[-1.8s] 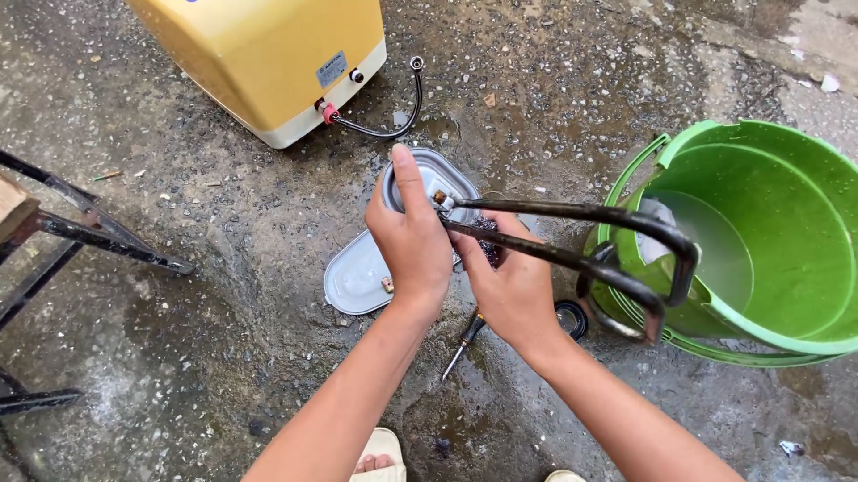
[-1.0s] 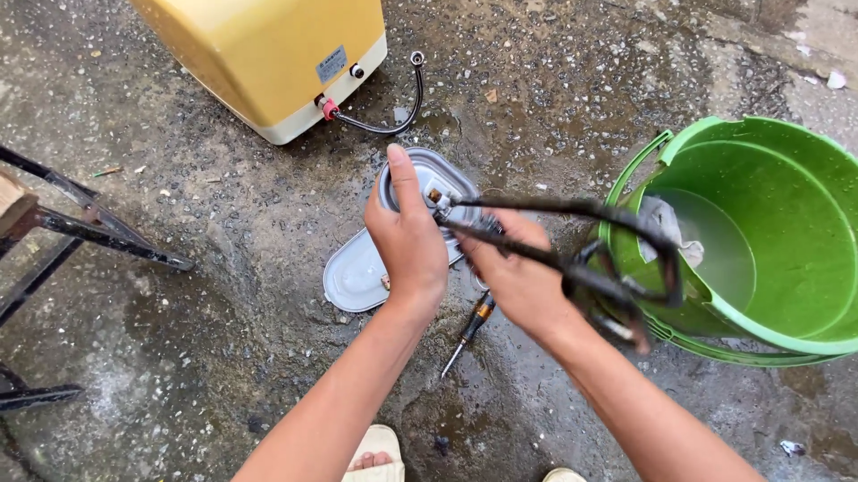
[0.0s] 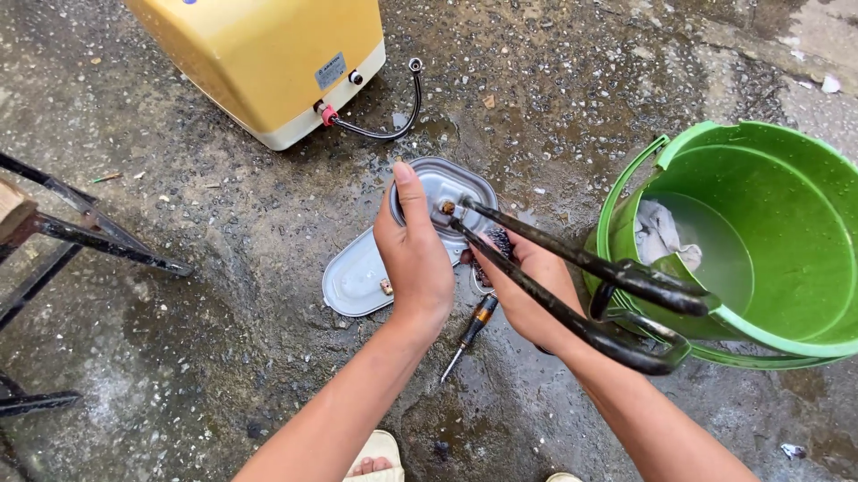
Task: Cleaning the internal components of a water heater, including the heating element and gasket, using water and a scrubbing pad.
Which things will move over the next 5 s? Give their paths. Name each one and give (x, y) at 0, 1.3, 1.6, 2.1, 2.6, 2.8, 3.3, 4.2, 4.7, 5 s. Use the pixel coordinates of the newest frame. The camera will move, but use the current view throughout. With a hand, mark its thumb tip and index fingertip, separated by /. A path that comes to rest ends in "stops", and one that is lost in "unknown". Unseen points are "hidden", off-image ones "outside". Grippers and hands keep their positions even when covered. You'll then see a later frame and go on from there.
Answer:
heating element with black looped tubes and oval metal flange: (536, 257) (535, 256) (533, 262) (532, 281) (543, 269) (560, 262) (542, 266) (527, 281) (513, 344) (532, 210)
steel wool scrubbing pad: (496, 249) (519, 243) (506, 248) (519, 227) (507, 253) (519, 248) (506, 261) (552, 242) (580, 230) (535, 274)
left hand: (391, 167)/(432, 205) (395, 168)/(415, 225) (409, 168)/(421, 227) (432, 174)/(454, 234) (424, 165)/(440, 227) (429, 166)/(440, 231) (436, 171)/(447, 232) (447, 175)/(459, 227) (507, 226)/(517, 252) (414, 188)/(439, 223)
right hand: (477, 242)/(472, 236) (481, 232)/(471, 231) (476, 249)/(474, 243) (489, 220)/(474, 229) (486, 249)/(479, 257) (489, 239)/(486, 262) (480, 252)/(479, 274) (477, 271)/(473, 279) (547, 222)/(537, 249) (532, 240)/(511, 255)

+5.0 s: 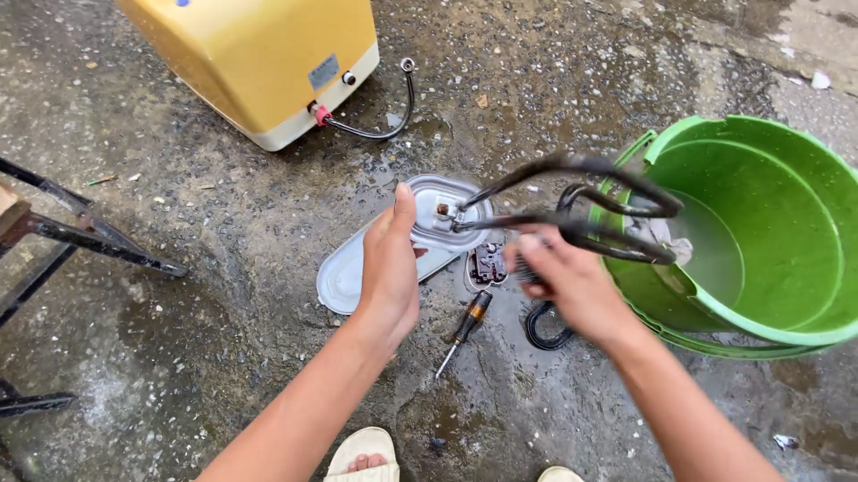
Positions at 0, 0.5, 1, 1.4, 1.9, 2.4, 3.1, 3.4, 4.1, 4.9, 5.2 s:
heating element with black looped tubes and oval metal flange: (523, 204) (556, 266) (578, 214) (564, 238) (499, 136) (489, 132) (409, 205) (399, 217) (486, 253) (749, 217) (649, 289)
steel wool scrubbing pad: (527, 268) (551, 256) (577, 244) (583, 232) (591, 217) (527, 244) hidden hidden hidden (732, 309) (719, 315)
left hand: (406, 184)/(431, 218) (427, 203)/(467, 218) (499, 286)/(499, 234) (616, 262)/(620, 251) (549, 98)/(532, 163) (531, 101)/(514, 176) (437, 185)/(417, 227) (424, 200)/(419, 242) (522, 237)/(511, 307) (799, 262)/(728, 274) (647, 294)/(640, 276)
right hand: (524, 234)/(503, 250) (508, 231)/(526, 264) (531, 243)/(554, 272) (555, 281)/(522, 249) (588, 223)/(586, 165) (506, 248)/(507, 234) (720, 244)/(721, 250) (674, 273)/(677, 269) (609, 279)/(631, 279) (736, 309)/(718, 308) (724, 316)/(709, 314)

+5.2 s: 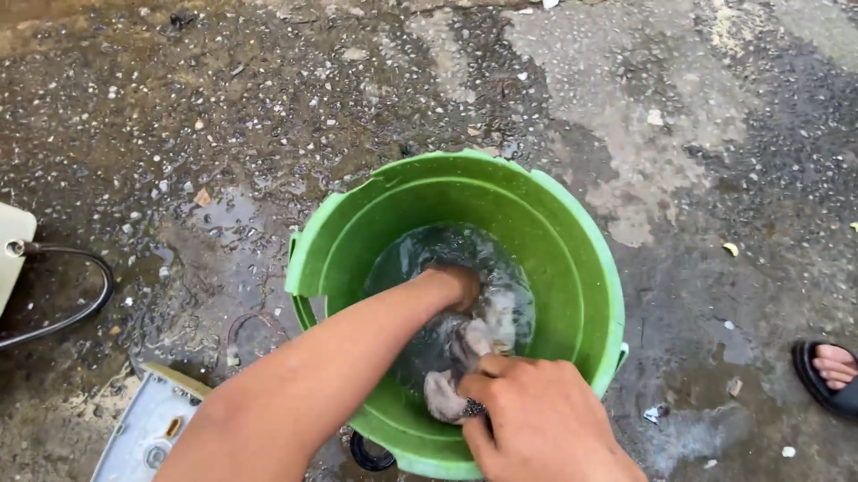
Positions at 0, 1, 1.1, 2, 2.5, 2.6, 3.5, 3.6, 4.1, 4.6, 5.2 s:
heating element with black looped tubes and oval metal flange: (480, 301) (375, 272) (303, 294) outside outside outside outside outside outside outside outside
steel wool scrubbing pad: (473, 408) (473, 403) (471, 402) outside outside outside outside outside outside outside outside
left hand: (479, 310)/(468, 290) (389, 316)/(385, 308) (339, 346)/(351, 333) outside outside outside outside outside outside outside outside
right hand: (470, 418)/(470, 404) (453, 423)/(457, 398) (454, 422)/(451, 398) outside outside outside outside outside outside outside outside

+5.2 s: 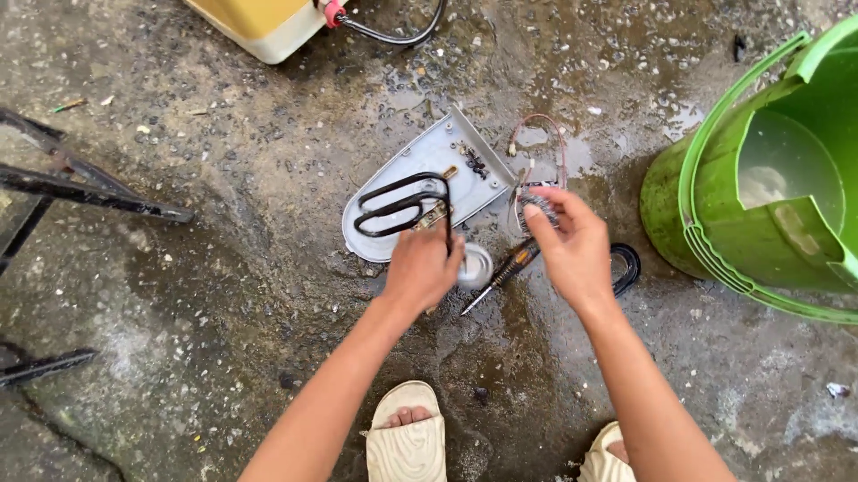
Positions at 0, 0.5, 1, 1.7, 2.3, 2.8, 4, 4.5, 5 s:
heating element with black looped tubes and oval metal flange: (432, 225) (474, 277) (457, 273) (422, 255) (494, 264) (490, 254) (636, 246) (641, 272) (628, 244)
steel wool scrubbing pad: (538, 212) (498, 264) (535, 244) hidden hidden outside (714, 248) (709, 286) (690, 256)
left hand: (459, 242)/(453, 249) (437, 288)/(444, 283) (422, 296)/(433, 287) (460, 270)/(464, 263) (517, 289)/(517, 222) (512, 283)/(491, 218) (623, 225)/(612, 206) (642, 246)/(632, 232) (623, 214)/(622, 197)
right hand: (532, 210)/(532, 186) (498, 275)/(503, 250) (525, 255)/(541, 234) unknown

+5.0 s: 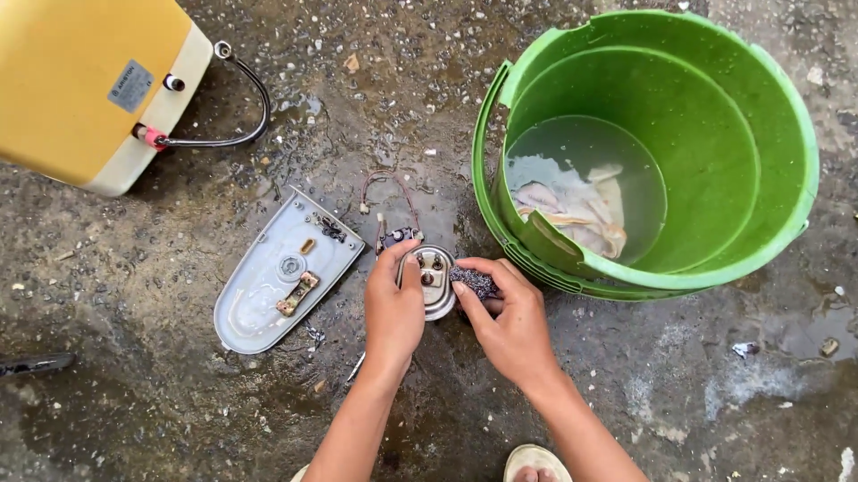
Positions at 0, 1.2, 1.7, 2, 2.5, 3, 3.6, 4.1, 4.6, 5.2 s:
heating element with black looped tubes and oval metal flange: (430, 283) (436, 269) (440, 283) (442, 295) (421, 306) stops
steel wool scrubbing pad: (473, 283) (477, 281) (496, 296) (494, 294) (491, 306) (566, 354) (590, 367) (603, 373) (569, 351) (538, 349)
black oval rubber gasket: (481, 292) (481, 292) (481, 292) (481, 292) (481, 292) (481, 292) (481, 292) (539, 330) (536, 348) (536, 345)
left hand: (408, 259)/(415, 239) (417, 248)/(436, 236) (408, 273)/(414, 248) (429, 308)/(415, 264) (407, 314)/(408, 268) (400, 304)/(413, 254) (447, 310)/(462, 286) (526, 320)/(524, 300) (517, 358)/(510, 358) (517, 347)/(519, 363)
right hand: (459, 290)/(454, 267) (461, 276)/(458, 270) (480, 299)/(480, 272) (479, 296)/(472, 277) (487, 313)/(476, 290) (547, 360)/(532, 344) (508, 328)/(509, 323) (584, 358)/(597, 350) (559, 349)/(560, 335) (532, 343)/(534, 336)

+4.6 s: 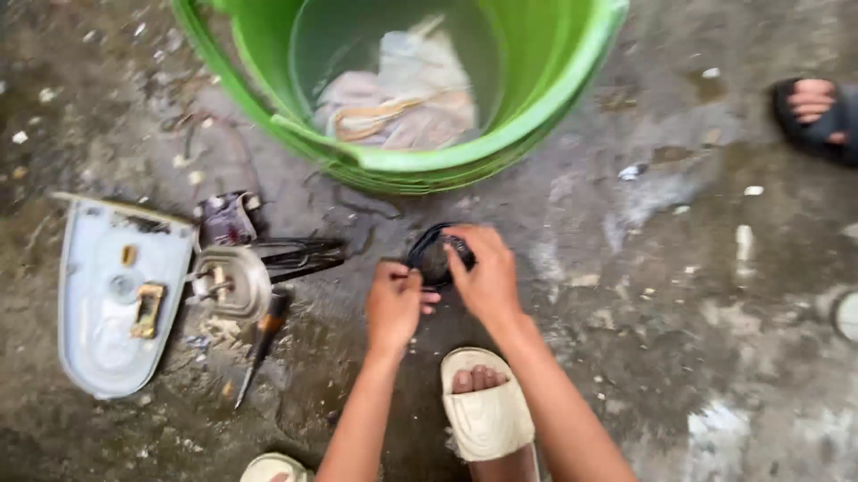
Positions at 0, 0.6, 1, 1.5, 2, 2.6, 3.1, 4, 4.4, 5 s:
steel wool scrubbing pad: (457, 249) (433, 257) (436, 257) (430, 266) (437, 254) (436, 257) (442, 233) hidden hidden (428, 249)
black oval rubber gasket: (437, 254) (428, 252) (419, 252) (414, 258) (411, 255) (412, 260) (412, 261) (411, 258) (404, 273) (367, 258)
left hand: (413, 275)/(411, 277) (413, 263)/(422, 278) (414, 267)/(424, 283) (413, 266)/(424, 285) (414, 265)/(423, 281) (413, 262)/(421, 276) (413, 263)/(422, 278) (413, 269)/(423, 282) (414, 270)/(421, 281) (396, 276)/(394, 283)
right hand: (448, 251)/(443, 237) (425, 254)/(425, 246) (431, 251)/(432, 245) (423, 255)/(428, 250) (426, 258)/(430, 252) (430, 251)/(435, 244) (430, 247)/(432, 237) (426, 249)/(430, 240) (427, 246)/(435, 238) (417, 243)/(412, 231)

